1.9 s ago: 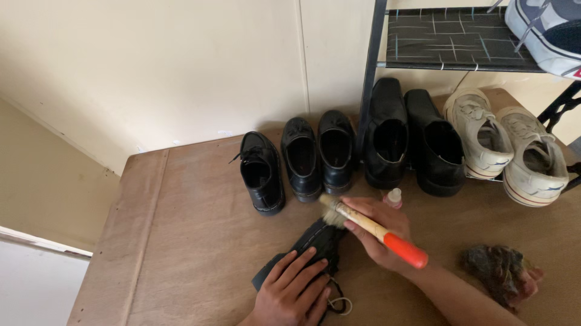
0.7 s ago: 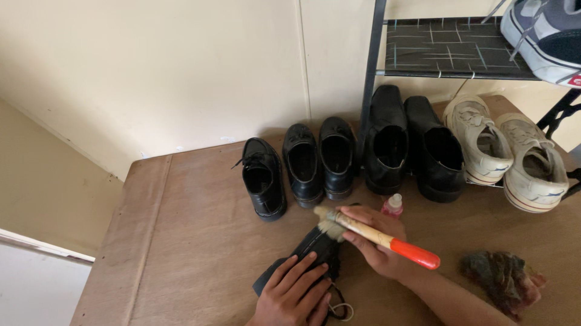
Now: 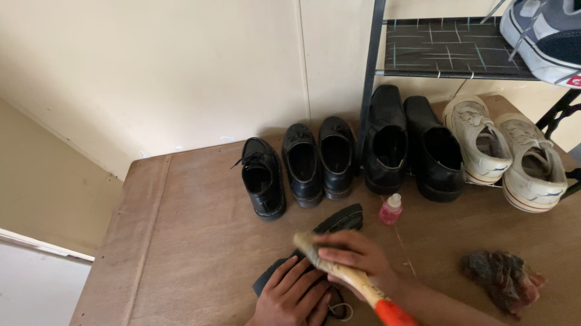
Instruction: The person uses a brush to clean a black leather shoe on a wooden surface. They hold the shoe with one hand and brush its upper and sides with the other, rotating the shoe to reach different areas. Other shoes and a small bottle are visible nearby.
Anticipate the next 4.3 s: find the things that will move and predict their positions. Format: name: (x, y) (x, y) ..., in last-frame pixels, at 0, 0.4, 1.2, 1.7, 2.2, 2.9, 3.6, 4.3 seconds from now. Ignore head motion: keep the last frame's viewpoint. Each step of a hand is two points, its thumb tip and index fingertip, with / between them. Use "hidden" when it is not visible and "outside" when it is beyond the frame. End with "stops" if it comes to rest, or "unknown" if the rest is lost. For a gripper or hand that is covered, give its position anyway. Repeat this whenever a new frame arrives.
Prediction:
wooden paintbrush with orange handle tip: (354, 277) (372, 259) (360, 278) (375, 234) (359, 239) (362, 245) (362, 284) (376, 239)
right hand: (322, 278)/(316, 255) (335, 247)/(335, 228) (324, 280)/(319, 254) (344, 229)/(344, 211) (343, 226)/(338, 204) (341, 231)/(335, 202) (327, 274)/(317, 247) (352, 219)/(349, 202)

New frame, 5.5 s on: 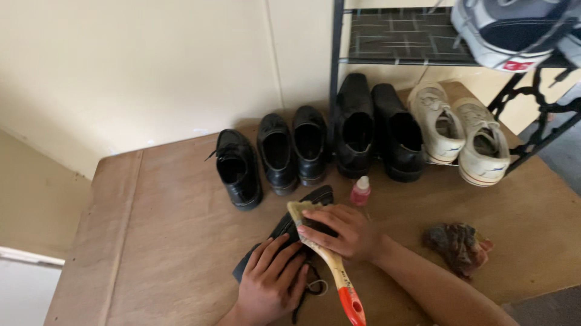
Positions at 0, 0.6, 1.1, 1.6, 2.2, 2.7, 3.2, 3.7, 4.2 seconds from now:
wooden paintbrush with orange handle tip: (330, 258) (342, 258) (359, 215) (344, 228) (342, 246) (355, 225) (349, 211) (352, 210) (340, 228)
left hand: (305, 265)/(302, 254) (303, 265)/(299, 255) (289, 262)/(287, 255) (288, 262)/(286, 255) (290, 262)/(288, 255) (289, 262)/(287, 254) (281, 255)/(281, 250) (279, 253)/(278, 246) (284, 257)/(283, 249)
right hand: (311, 245)/(300, 229) (305, 252)/(296, 232) (332, 200)/(331, 180) (320, 213)/(315, 193) (312, 236)/(305, 213) (320, 220)/(313, 198) (324, 202)/(324, 180) (328, 197)/(329, 178) (317, 215)/(312, 196)

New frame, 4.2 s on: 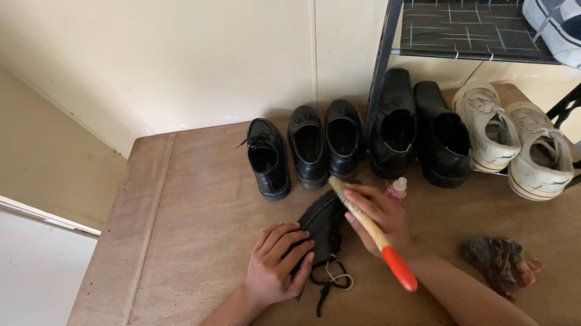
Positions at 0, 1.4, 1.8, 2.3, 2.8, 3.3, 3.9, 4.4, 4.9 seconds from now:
wooden paintbrush with orange handle tip: (372, 230) (381, 204) (380, 203) (363, 216) (360, 261) (374, 231) (387, 212) (384, 204) (372, 218)
right hand: (347, 214)/(345, 194) (356, 197)/(357, 173) (359, 193)/(360, 169) (345, 205)/(344, 179) (328, 252)/(320, 226) (344, 238)/(331, 212) (356, 206)/(356, 179) (361, 195)/(363, 170) (349, 205)/(349, 179)

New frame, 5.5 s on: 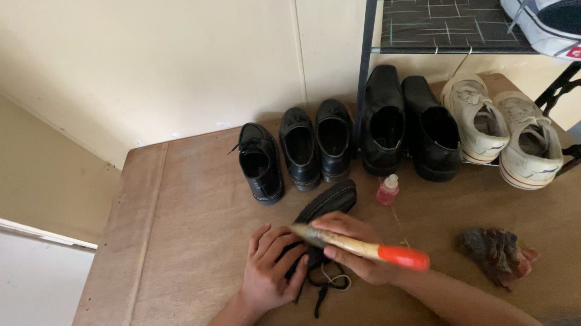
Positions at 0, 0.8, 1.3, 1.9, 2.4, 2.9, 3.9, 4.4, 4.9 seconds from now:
wooden paintbrush with orange handle tip: (359, 247) (378, 222) (385, 227) (391, 240) (397, 263) (399, 233) (405, 264) (409, 215) (408, 244)
black leather lace-up shoe: (311, 226) (313, 233) (312, 243) (276, 236) (298, 269) (310, 263) (332, 261) (337, 268) (337, 269)
left hand: (306, 257)/(305, 248) (313, 271)/(309, 258) (305, 286)/(264, 245) (220, 250)/(214, 231) (293, 226)/(304, 218) (305, 209)/(317, 196) (316, 222)/(324, 216) (323, 224)/(331, 221) (323, 224)/(330, 225)
right hand: (326, 252)/(312, 226) (344, 216)/(340, 189) (356, 217)/(351, 190) (357, 246)/(343, 218) (364, 285)/(343, 256) (360, 242)/(348, 218) (380, 297)/(357, 265) (374, 224)/(369, 200) (371, 255)/(356, 229)

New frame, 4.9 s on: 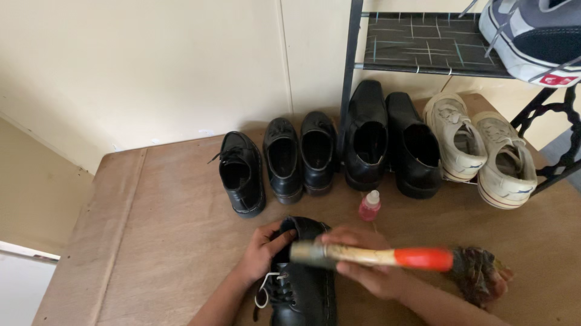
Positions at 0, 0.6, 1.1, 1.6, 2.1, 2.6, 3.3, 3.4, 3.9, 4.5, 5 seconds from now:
wooden paintbrush with orange handle tip: (370, 256) (368, 219) (353, 240) (357, 266) (357, 243) (367, 282) (372, 225) (368, 231) (365, 281) (358, 263) (367, 242)
right hand: (335, 267)/(322, 240) (344, 230)/(338, 208) (326, 242)/(319, 213) (349, 294)/(321, 270) (331, 242)/(324, 218) (352, 311)/(322, 283) (343, 229)/(338, 207) (337, 237)/(330, 214) (337, 313)/(321, 285) (331, 262)/(324, 239) (337, 245)/(330, 224)

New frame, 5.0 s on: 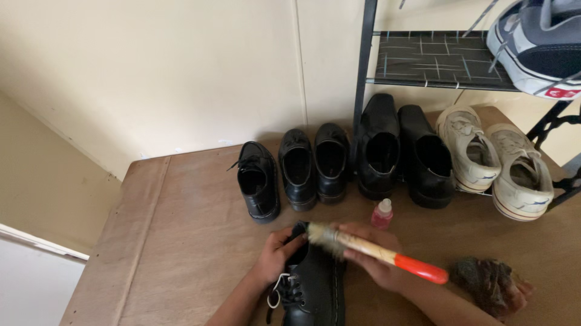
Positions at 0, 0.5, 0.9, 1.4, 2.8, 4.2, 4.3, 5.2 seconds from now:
wooden paintbrush with orange handle tip: (375, 251) (372, 293) (360, 233) (341, 280) (353, 238) (368, 230) (370, 230) (370, 225)
black leather lace-up shoe: (310, 283) (310, 278) (303, 279) (292, 252) (321, 321) (324, 309) (325, 308) (326, 302)
left hand: (305, 237)/(311, 242) (304, 237)/(310, 243) (296, 240)/(298, 244) (284, 239)/(291, 232) (330, 255)/(346, 238) (323, 262)/(327, 253) (325, 255)/(328, 247) (329, 274)/(334, 264)
right hand: (345, 252)/(339, 232) (351, 319)/(333, 292) (342, 240)/(340, 220) (330, 299)/(322, 280) (343, 246)/(335, 219) (349, 240)/(343, 219) stops

